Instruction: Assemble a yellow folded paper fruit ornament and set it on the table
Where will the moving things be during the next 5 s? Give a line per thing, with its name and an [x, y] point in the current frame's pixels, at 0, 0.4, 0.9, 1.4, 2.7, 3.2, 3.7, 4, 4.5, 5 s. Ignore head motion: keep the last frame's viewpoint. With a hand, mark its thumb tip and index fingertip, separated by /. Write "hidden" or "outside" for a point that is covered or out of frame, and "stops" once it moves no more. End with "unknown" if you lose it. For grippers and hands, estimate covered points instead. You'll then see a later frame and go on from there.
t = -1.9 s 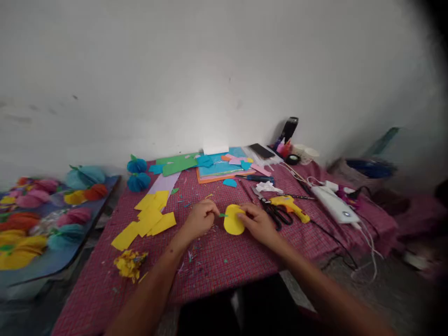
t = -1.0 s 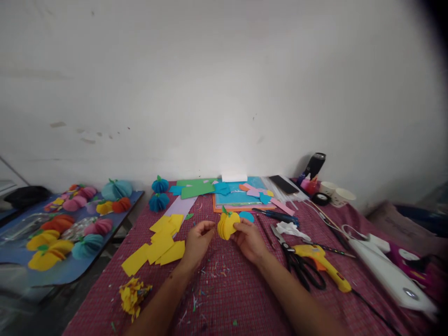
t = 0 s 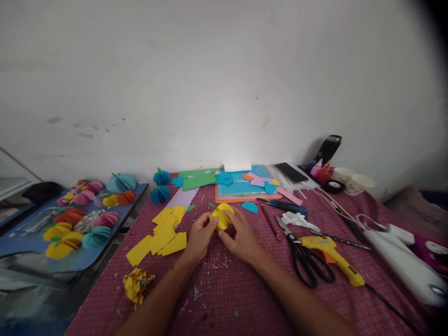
yellow folded paper fruit with green stem: [223, 217] [223, 217] [221, 219] [223, 223] stops
left hand: [217, 218]/[220, 217] [218, 219]/[222, 214] [220, 222]/[220, 218] [219, 228]/[222, 223] [218, 228]/[218, 231] [222, 229]/[222, 232] [220, 226]/[220, 229] [219, 223]/[217, 225] [221, 226]/[219, 219] [223, 226]/[221, 220]
right hand: [222, 233]/[222, 214] [223, 234]/[220, 211] [222, 239]/[218, 214] [227, 226]/[228, 211] [225, 230]/[227, 234] [231, 229]/[228, 209] [229, 227]/[228, 228] [230, 226]/[227, 220] [228, 225]/[228, 222] [224, 227]/[229, 229]

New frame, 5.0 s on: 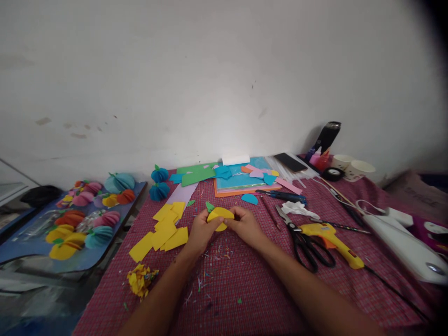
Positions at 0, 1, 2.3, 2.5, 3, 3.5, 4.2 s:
left hand: [224, 218]/[221, 212] [225, 218]/[224, 212] [220, 213]/[221, 211] [220, 213]/[221, 211] [219, 212]/[220, 209] [212, 205]/[217, 207] [214, 206]/[218, 206]
right hand: [224, 219]/[229, 221] [225, 218]/[229, 221] [226, 216]/[224, 214] [226, 216]/[224, 213] [227, 215]/[226, 212] [229, 213]/[227, 212] [231, 207]/[228, 210]

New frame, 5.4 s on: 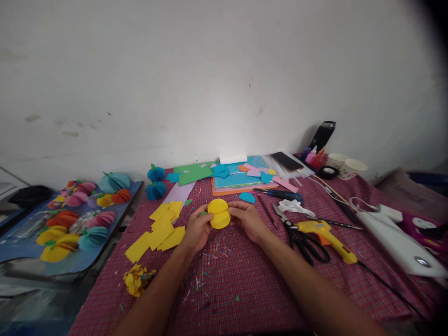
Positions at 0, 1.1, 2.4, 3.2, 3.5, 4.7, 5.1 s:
left hand: [216, 213]/[215, 206] [221, 216]/[217, 207] [220, 217]/[215, 207] [216, 211]/[213, 200] [209, 205]/[212, 202] [211, 206]/[214, 203] [221, 216]/[215, 203]
right hand: [229, 210]/[226, 208] [224, 214]/[228, 217] [223, 216]/[223, 217] [226, 212]/[225, 215] stops

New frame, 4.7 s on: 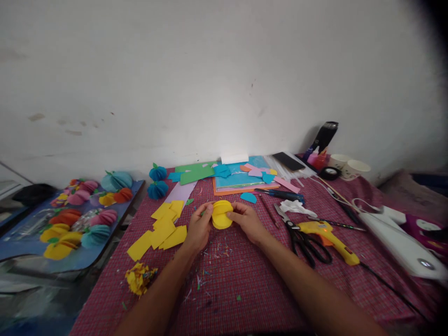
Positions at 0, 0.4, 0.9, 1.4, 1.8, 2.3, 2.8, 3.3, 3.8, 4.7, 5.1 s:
left hand: [212, 206]/[215, 202] [222, 216]/[217, 202] [221, 215]/[215, 202] [221, 215]/[215, 202] [218, 212]/[216, 200] [219, 212]/[215, 199] [210, 205]/[212, 200] [210, 205]/[213, 201] [210, 205]/[213, 200] [220, 213]/[216, 202] [220, 214]/[215, 201]
right hand: [227, 214]/[226, 211] [225, 214]/[227, 212] [224, 214]/[227, 215] [223, 215]/[226, 214] [224, 214]/[226, 212] [224, 214]/[226, 213] [232, 203]/[228, 208] [232, 204]/[230, 207] [231, 209]/[230, 207] [227, 214]/[229, 211] [225, 214]/[227, 213]

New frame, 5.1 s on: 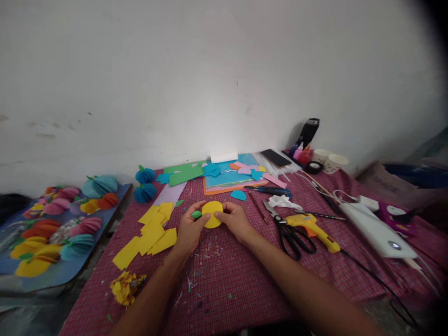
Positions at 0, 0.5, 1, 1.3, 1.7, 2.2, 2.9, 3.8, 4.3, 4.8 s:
left hand: [209, 214]/[204, 202] [210, 215]/[204, 201] [207, 212]/[203, 201] [206, 211]/[203, 200] [198, 205]/[202, 201] [198, 205]/[201, 201] [202, 210]/[203, 201] [201, 208]/[203, 201] [203, 210]/[205, 203] [207, 212]/[205, 203]
right hand: [214, 213]/[216, 213] [213, 215]/[217, 210] [214, 212]/[216, 210] [215, 212]/[218, 210] [221, 201]/[217, 206] [220, 206]/[219, 207] [220, 211]/[220, 207] [218, 217]/[212, 218] [218, 216]/[218, 222] [215, 219]/[219, 227]

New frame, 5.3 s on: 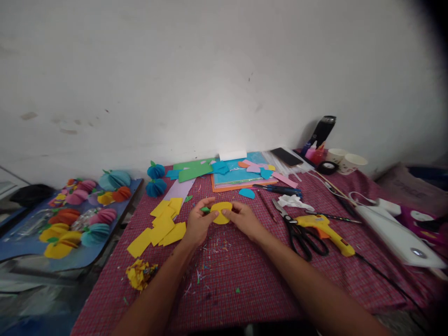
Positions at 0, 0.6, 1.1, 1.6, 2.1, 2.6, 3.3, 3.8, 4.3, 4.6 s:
left hand: [219, 212]/[214, 199] [219, 212]/[214, 199] [220, 213]/[215, 200] [219, 213]/[214, 201] [219, 213]/[213, 199] [217, 211]/[213, 198] [215, 208]/[212, 197] [214, 206]/[213, 198] stops
right hand: [222, 210]/[224, 213] [223, 212]/[224, 214] [224, 213]/[226, 217] [223, 213]/[225, 216] [224, 214]/[223, 216] [226, 211]/[226, 215] [228, 208]/[226, 205] [231, 207]/[226, 201] stops

